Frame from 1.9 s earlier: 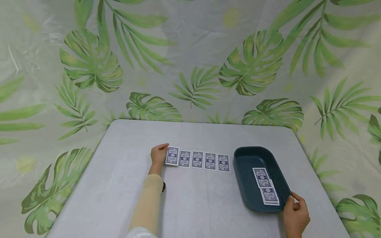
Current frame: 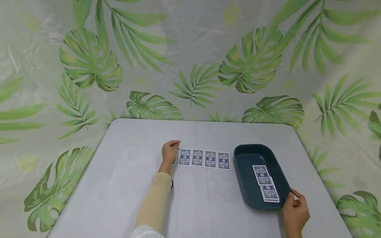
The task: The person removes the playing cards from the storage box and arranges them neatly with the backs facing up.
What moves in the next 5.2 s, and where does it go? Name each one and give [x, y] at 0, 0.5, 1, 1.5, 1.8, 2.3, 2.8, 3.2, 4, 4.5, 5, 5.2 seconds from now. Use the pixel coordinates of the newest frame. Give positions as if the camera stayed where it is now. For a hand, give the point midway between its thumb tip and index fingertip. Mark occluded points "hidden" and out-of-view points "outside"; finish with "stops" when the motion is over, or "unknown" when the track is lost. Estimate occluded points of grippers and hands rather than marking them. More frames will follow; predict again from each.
blue-backed playing card: [261, 175] [261, 175] [261, 175] [261, 175] [261, 175] [263, 175] [264, 175] [265, 174] [257, 163] [226, 157] [193, 155] [178, 156]
left hand: [181, 143] [203, 142] [231, 142] [255, 153] [263, 166] [260, 171] [259, 170] [260, 165] [253, 151] [223, 145] [190, 145] [176, 147]

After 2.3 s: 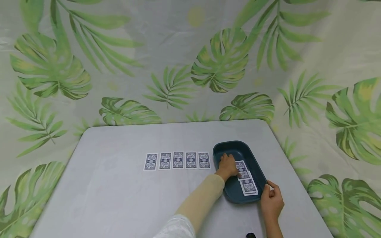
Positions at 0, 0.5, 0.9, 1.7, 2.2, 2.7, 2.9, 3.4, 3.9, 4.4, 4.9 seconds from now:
blue-backed playing card: [242, 170] [242, 170] [243, 169] [234, 160] [205, 157] [172, 158] [157, 160] [136, 161] stops
left hand: [238, 166] [237, 165] [238, 160] [230, 148] [201, 145] [169, 148] [155, 152] [134, 153] [133, 152] [132, 153] [133, 148]

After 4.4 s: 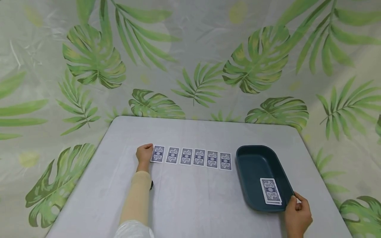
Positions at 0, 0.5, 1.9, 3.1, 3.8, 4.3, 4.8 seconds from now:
blue-backed playing card: [270, 190] [270, 190] [273, 190] [274, 188] [272, 179] [255, 173] [229, 181]
left hand: [155, 145] [158, 140] [270, 179] [266, 178] [267, 167] [250, 159] [226, 168]

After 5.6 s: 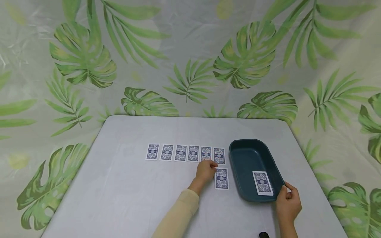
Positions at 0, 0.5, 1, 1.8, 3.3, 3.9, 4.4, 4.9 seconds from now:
blue-backed playing card: [263, 183] [263, 183] [263, 183] [264, 184] [263, 178] [252, 171] [237, 170] [218, 168]
left hand: [218, 167] [220, 161] [246, 157] [260, 179] [264, 166] [253, 157] [234, 155] [215, 156]

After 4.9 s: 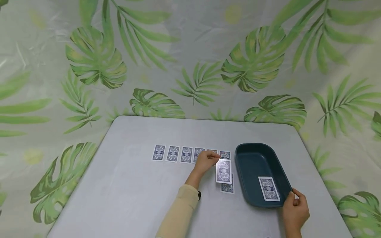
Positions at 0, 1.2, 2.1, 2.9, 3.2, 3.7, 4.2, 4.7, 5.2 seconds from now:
blue-backed playing card: [224, 171] [213, 178] stops
blue-backed playing card: [269, 188] [269, 188] [269, 188] [269, 188] [272, 188] [272, 190] [272, 186] [271, 183] [253, 175]
left hand: [221, 158] [210, 166] [249, 168] [266, 180] [270, 186] [268, 184] unknown

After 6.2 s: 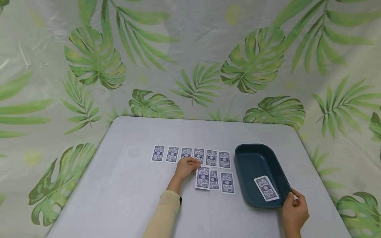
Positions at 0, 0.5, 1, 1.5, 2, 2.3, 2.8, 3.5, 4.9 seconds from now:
left hand: [203, 164] [196, 165] [196, 164] [198, 161] [220, 156] [236, 155] [264, 168] [265, 178] [265, 181]

